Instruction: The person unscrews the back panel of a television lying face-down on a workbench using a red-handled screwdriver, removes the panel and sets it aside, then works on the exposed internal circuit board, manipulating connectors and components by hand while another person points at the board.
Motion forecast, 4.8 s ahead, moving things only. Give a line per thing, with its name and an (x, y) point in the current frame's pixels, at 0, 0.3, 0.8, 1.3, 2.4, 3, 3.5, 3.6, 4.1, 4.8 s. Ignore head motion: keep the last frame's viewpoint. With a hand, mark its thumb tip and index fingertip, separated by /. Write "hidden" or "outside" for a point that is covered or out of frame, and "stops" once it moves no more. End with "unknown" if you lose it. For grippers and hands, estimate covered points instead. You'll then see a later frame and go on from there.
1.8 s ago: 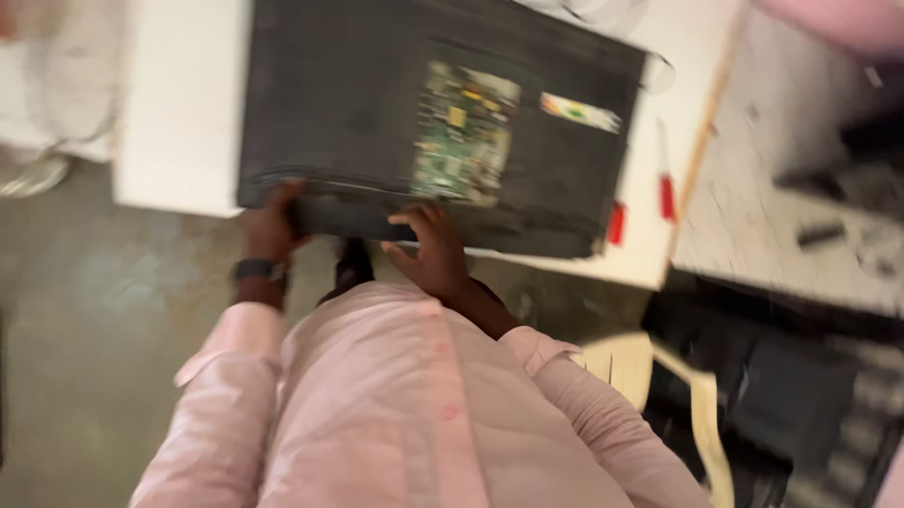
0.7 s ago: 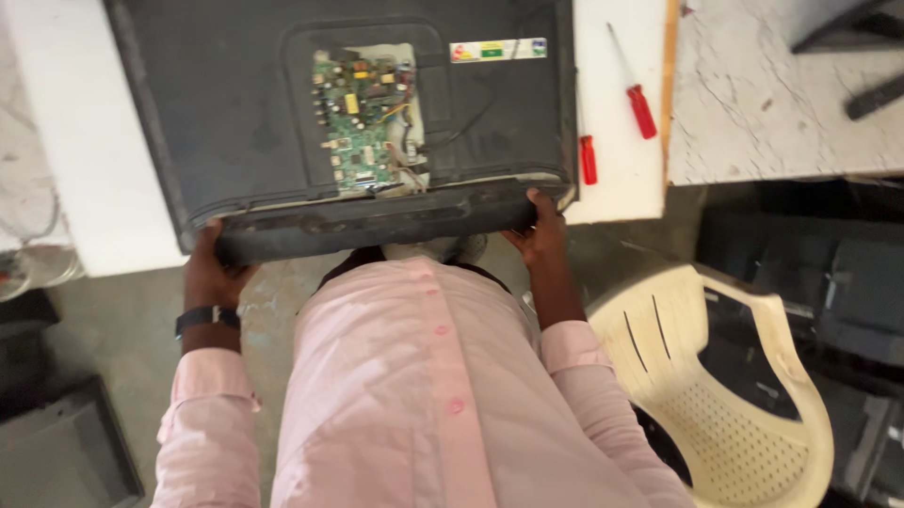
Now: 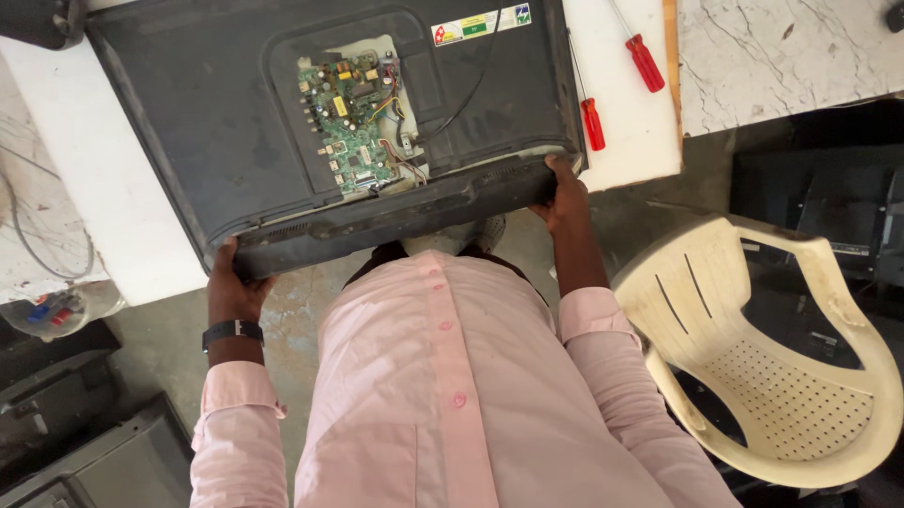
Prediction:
long black plastic TV speaker cover: (395, 219) (396, 218) (399, 222) (412, 212) (479, 213) (482, 208) (489, 195) (487, 196) (478, 196) (459, 203)
left hand: (229, 240)/(245, 239) (227, 242)/(242, 239) (226, 249)/(247, 251) (486, 154)/(471, 170) (571, 125)/(554, 133) (571, 125)/(553, 133) (568, 123)/(551, 133) (567, 123)/(549, 133) (560, 121)/(540, 132) (540, 117)/(529, 129)
right hand: (554, 158)/(546, 162) (554, 162)/(549, 167) (553, 167)/(547, 172) (538, 144)/(536, 172) (538, 172)/(538, 188) (539, 168)/(538, 191) (525, 209)/(565, 145) (519, 203)/(562, 143) (513, 202)/(559, 152) (525, 194)/(557, 156)

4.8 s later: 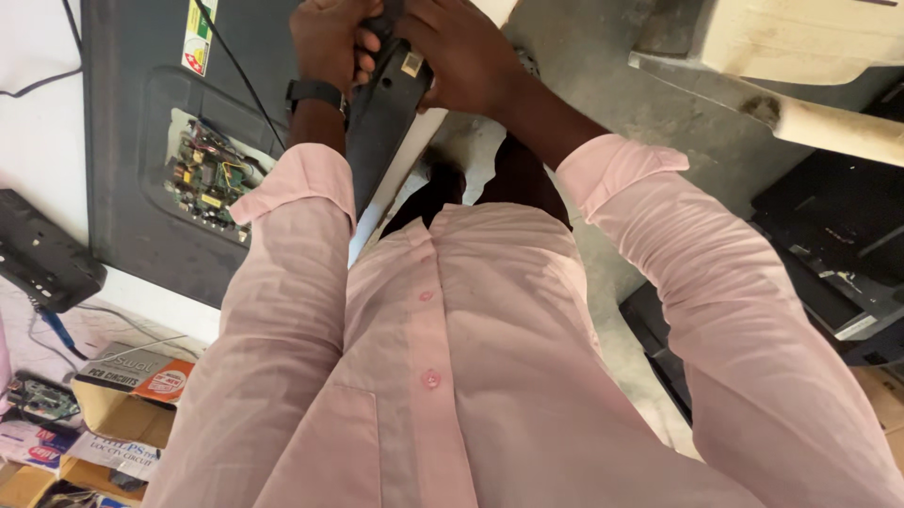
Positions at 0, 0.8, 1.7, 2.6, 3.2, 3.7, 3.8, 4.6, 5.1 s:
long black plastic TV speaker cover: (362, 176) (365, 172) (372, 163) (333, 220) (330, 209) (336, 208) (332, 211) (327, 192) (314, 187)
left hand: outside/(372, 13) outside/(366, 24) outside/(376, 16) (399, 176)/(323, 136) (372, 167)/(328, 119) (370, 160)/(328, 111) (378, 167)/(327, 119) (339, 207)/(340, 196) (330, 213)/(335, 199)
right hand: (419, 101)/(399, 35) (428, 59)/(401, 44) (436, 61)/(413, 43) (408, 136)/(365, 96) (396, 142)/(346, 120) (397, 134)/(356, 121) (395, 132)/(353, 117) (382, 142)/(322, 114) (380, 143)/(315, 116)

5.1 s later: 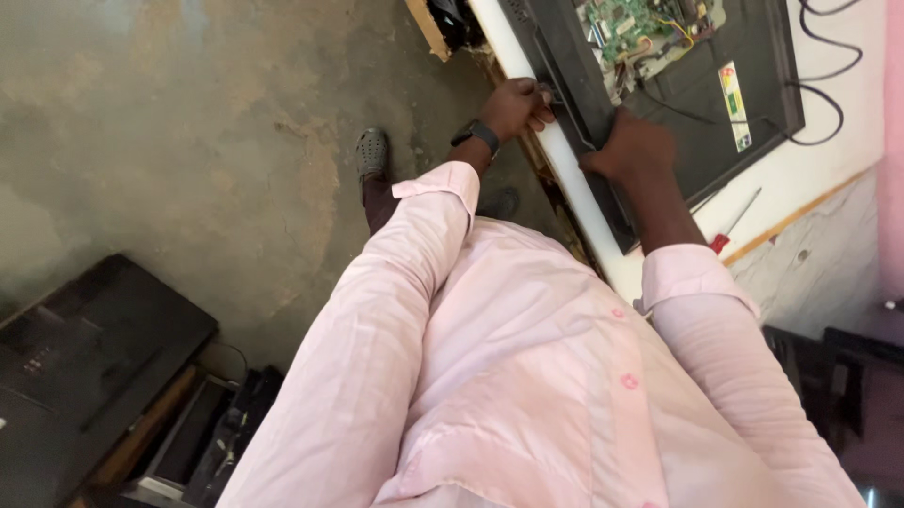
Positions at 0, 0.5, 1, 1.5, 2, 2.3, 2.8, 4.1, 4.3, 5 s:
long black plastic TV speaker cover: (579, 78) (578, 76) (585, 87) (579, 82) (578, 84) (577, 83) (571, 76) (543, 5) (544, 8) (559, 11)
left hand: (556, 79)/(562, 92) (555, 79)/(549, 86) (551, 98)/(547, 105) (553, 92)/(543, 86) (544, 91)/(547, 81) (527, 90)/(538, 76) (518, 76)/(519, 72) outside outside outside
right hand: (579, 167)/(618, 123) (584, 162)/(629, 122) (585, 167)/(634, 135) (582, 166)/(631, 136) (582, 166)/(631, 136) (582, 169)/(631, 135) (563, 142)/(608, 96) outside outside outside

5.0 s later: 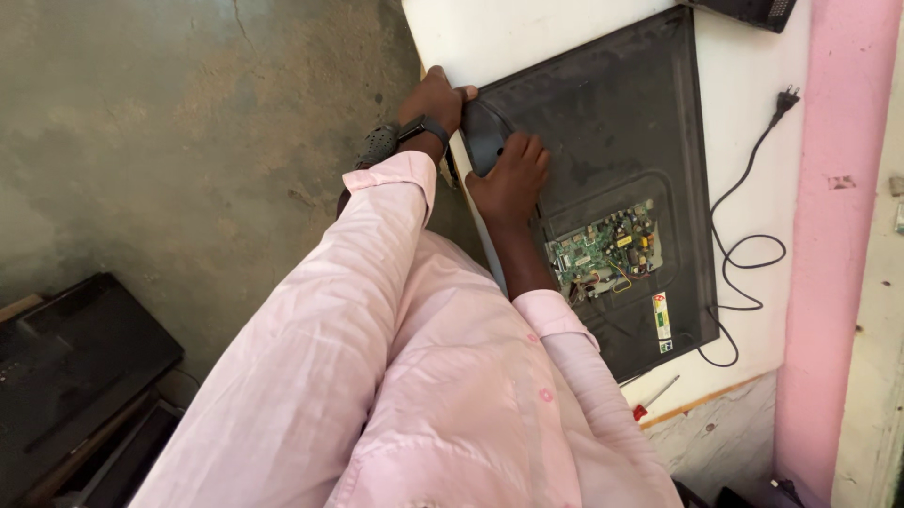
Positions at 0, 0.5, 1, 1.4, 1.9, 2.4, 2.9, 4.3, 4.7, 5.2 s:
long black plastic TV speaker cover: (530, 264) (531, 263) (516, 262) (513, 257) (539, 275) (537, 268) (540, 264) (628, 305) (549, 262) (528, 257)
left hand: (479, 82)/(448, 79) (479, 82)/(447, 79) (483, 81)/(451, 81) (486, 80)/(452, 82) (484, 78)/(451, 81) (485, 83)/(449, 90) (481, 86)/(446, 94) (485, 104)/(450, 94) (553, 248)/(546, 241) (545, 232)/(533, 234)
right hand: (472, 168)/(506, 141) (473, 171)/(505, 143) (463, 167)/(503, 117) (453, 157)/(497, 117) (501, 156)/(546, 117) (503, 152)/(560, 106) (514, 279)/(565, 241) (636, 292)/(646, 258) (541, 272)/(581, 227) (599, 274)/(593, 286)

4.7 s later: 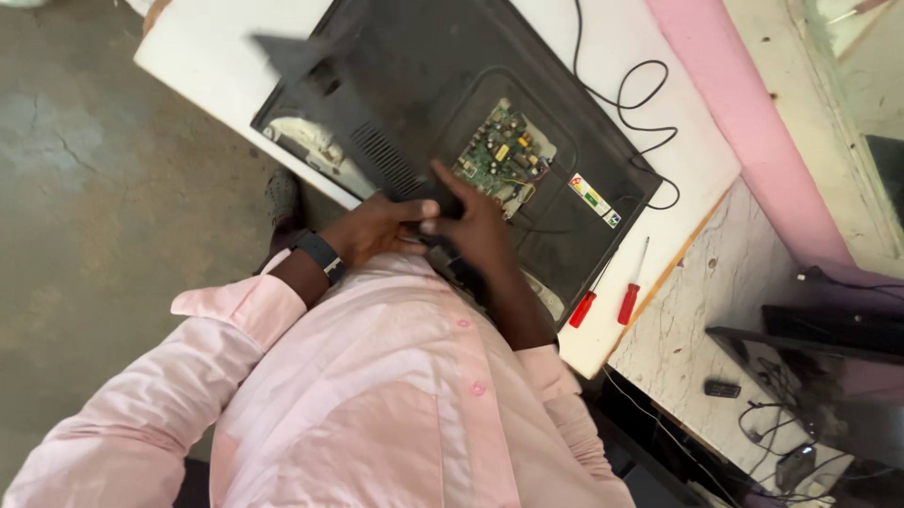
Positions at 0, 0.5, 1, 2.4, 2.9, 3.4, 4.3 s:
long black plastic TV speaker cover: (435, 214) (419, 221) (419, 220) (423, 226) (424, 220) (432, 205) (476, 98)
left hand: (422, 201)/(428, 197) (413, 190)/(418, 196) (414, 190)/(422, 197) (415, 199)/(422, 206) (415, 193)/(420, 198) (420, 182)/(426, 180) (413, 93)/(430, 71)
right hand: (433, 228)/(444, 165) (504, 194)/(509, 207) (488, 190)/(491, 202) (485, 222)/(490, 223) (489, 222)/(486, 225) (508, 208)/(504, 209) (542, 245)/(550, 210)

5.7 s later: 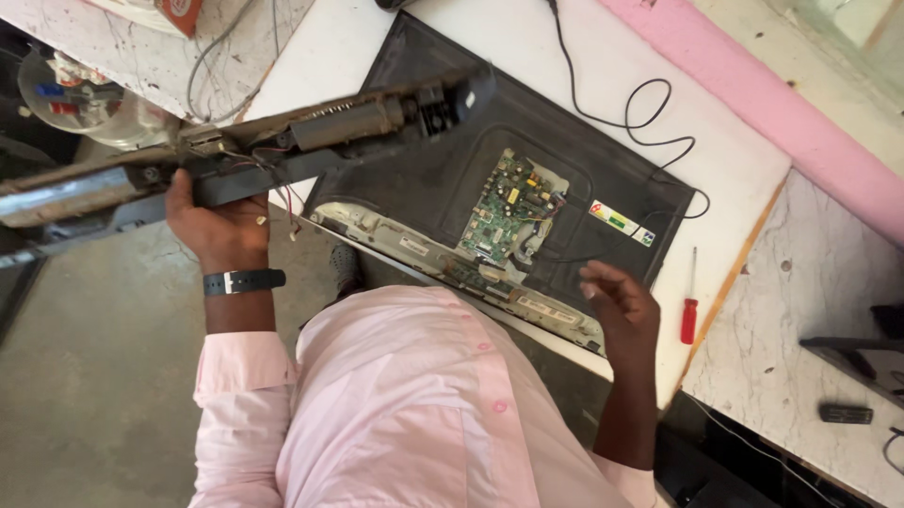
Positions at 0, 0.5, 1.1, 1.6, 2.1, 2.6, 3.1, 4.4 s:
long black plastic TV speaker cover: (205, 167) (244, 159) (264, 139) (130, 51) outside outside outside hidden
left hand: (175, 171)/(198, 146) (199, 163)/(211, 131) (202, 154)/(239, 131) (93, 63)/(114, 44) outside outside unknown
right hand: (592, 292)/(595, 269) (535, 308)/(533, 287) (526, 307)/(522, 286) (528, 298)/(525, 274) (524, 298)/(523, 276) (516, 296)/(517, 268) (532, 309)/(533, 291) (589, 386)/(588, 369)

